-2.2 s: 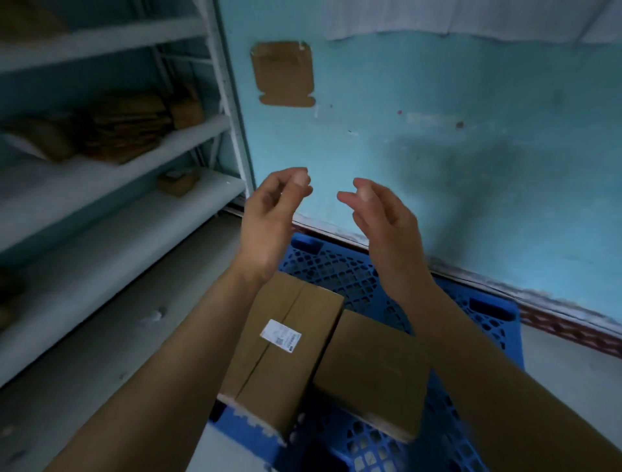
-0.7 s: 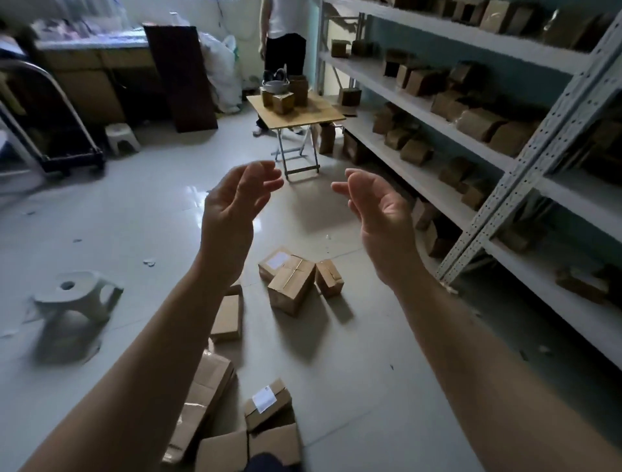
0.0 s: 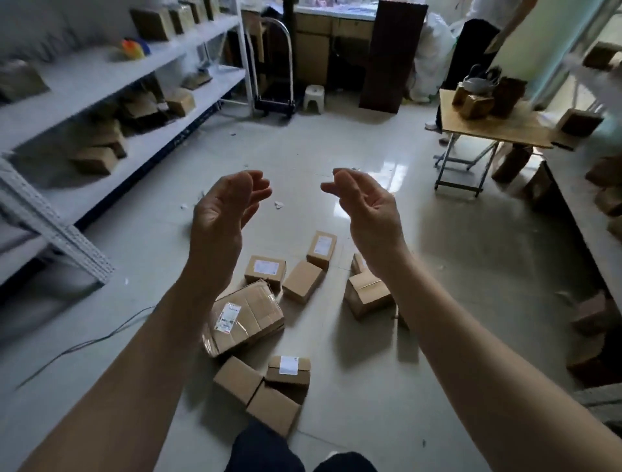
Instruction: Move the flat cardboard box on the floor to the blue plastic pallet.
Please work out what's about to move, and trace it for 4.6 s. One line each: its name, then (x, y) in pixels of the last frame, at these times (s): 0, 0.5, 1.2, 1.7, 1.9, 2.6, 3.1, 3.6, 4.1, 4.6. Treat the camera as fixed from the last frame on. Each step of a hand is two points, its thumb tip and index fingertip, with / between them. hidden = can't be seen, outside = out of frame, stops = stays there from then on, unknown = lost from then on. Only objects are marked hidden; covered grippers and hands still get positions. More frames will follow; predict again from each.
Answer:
flat worn cardboard box with diagonal label: (243, 317) (243, 317) (243, 317) (243, 317) (243, 317) (243, 317) (243, 319) (243, 316) (234, 302) (235, 273)
left hand: (249, 179)/(265, 176) (126, 184)/(155, 181) (105, 152)/(123, 157) (149, 201)/(158, 205) (166, 235)/(173, 237) (205, 310)/(199, 318) (212, 323)/(198, 340) (209, 321)/(195, 337) (202, 304)/(189, 318) (201, 275)/(187, 286)
right hand: (338, 180)/(330, 177) (218, 170)/(214, 169) (163, 152)/(161, 156) (200, 190)/(200, 195) (213, 219)/(213, 224) (249, 283)/(260, 283) (260, 296)/(271, 300) (259, 294)/(271, 298) (255, 283)/(263, 289) (257, 257)/(265, 263)

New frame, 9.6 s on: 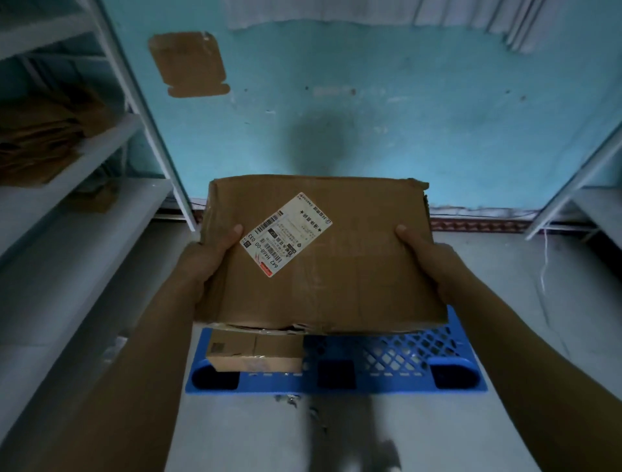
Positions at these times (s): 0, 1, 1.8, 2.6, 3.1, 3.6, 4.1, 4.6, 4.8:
flat worn cardboard box with diagonal label: (321, 254) (378, 260) (388, 306) (363, 349) (356, 340) (353, 339) (348, 338) stops
left hand: (244, 221)/(230, 241) (320, 231)/(302, 248) (349, 287)/(337, 305) (331, 336)/(307, 340) (322, 331)/(312, 336) (317, 333)/(313, 324) (324, 320)/(325, 315) (336, 294)/(337, 290) (340, 274)/(342, 270)
right hand: (398, 224)/(405, 245) (444, 233)/(450, 253) (433, 285)/(441, 298) (397, 337)/(404, 345) (387, 332)/(397, 339) (385, 328)/(391, 337) (368, 319)/(374, 313) (366, 294)/(362, 290) (370, 274)/(365, 270)

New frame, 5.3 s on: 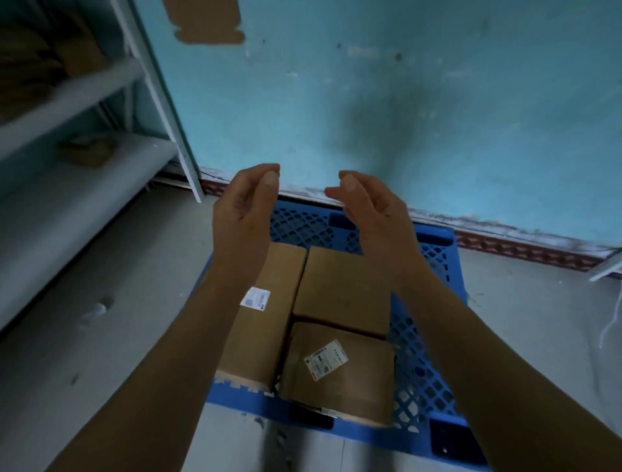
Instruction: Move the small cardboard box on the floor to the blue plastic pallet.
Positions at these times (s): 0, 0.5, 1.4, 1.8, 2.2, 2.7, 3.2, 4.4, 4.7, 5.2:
left hand: (273, 174)/(282, 169) outside unknown
right hand: (341, 180)/(333, 175) outside unknown

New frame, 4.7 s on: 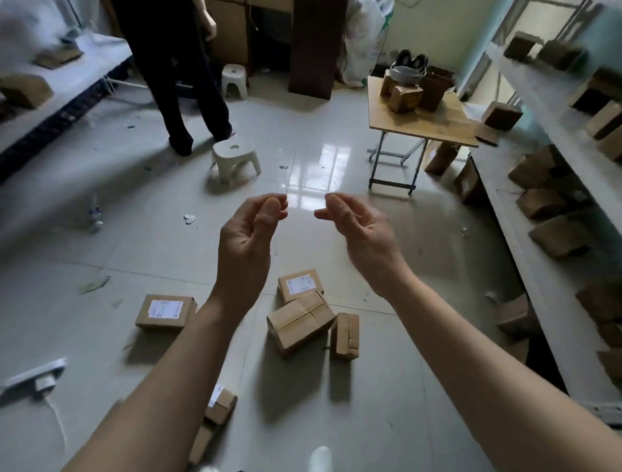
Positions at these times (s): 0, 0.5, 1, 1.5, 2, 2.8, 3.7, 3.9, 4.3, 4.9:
small taped cardboard box with Chinese print: (301, 321) (301, 321) (301, 321) (301, 321) (297, 321) (290, 328) (287, 341) (288, 340) (289, 319) (302, 285)
left hand: (275, 199)/(287, 198) (266, 222)/(277, 220) (281, 266)/(287, 267) (284, 314)/(286, 316) (280, 319)/(273, 320) (268, 312)/(258, 317) (269, 337)/(264, 340) (269, 334)/(268, 339) (272, 315)/(263, 317) (281, 275)/(270, 277)
right hand: (328, 203)/(320, 198) (314, 215)/(309, 213) (318, 257)/(315, 259) (317, 299)/(320, 296) (312, 305)/(324, 302) (314, 308)/(316, 317) (304, 335)/(306, 339) (306, 334)/(306, 339) (308, 316)/(312, 322) (327, 277)/(328, 285)

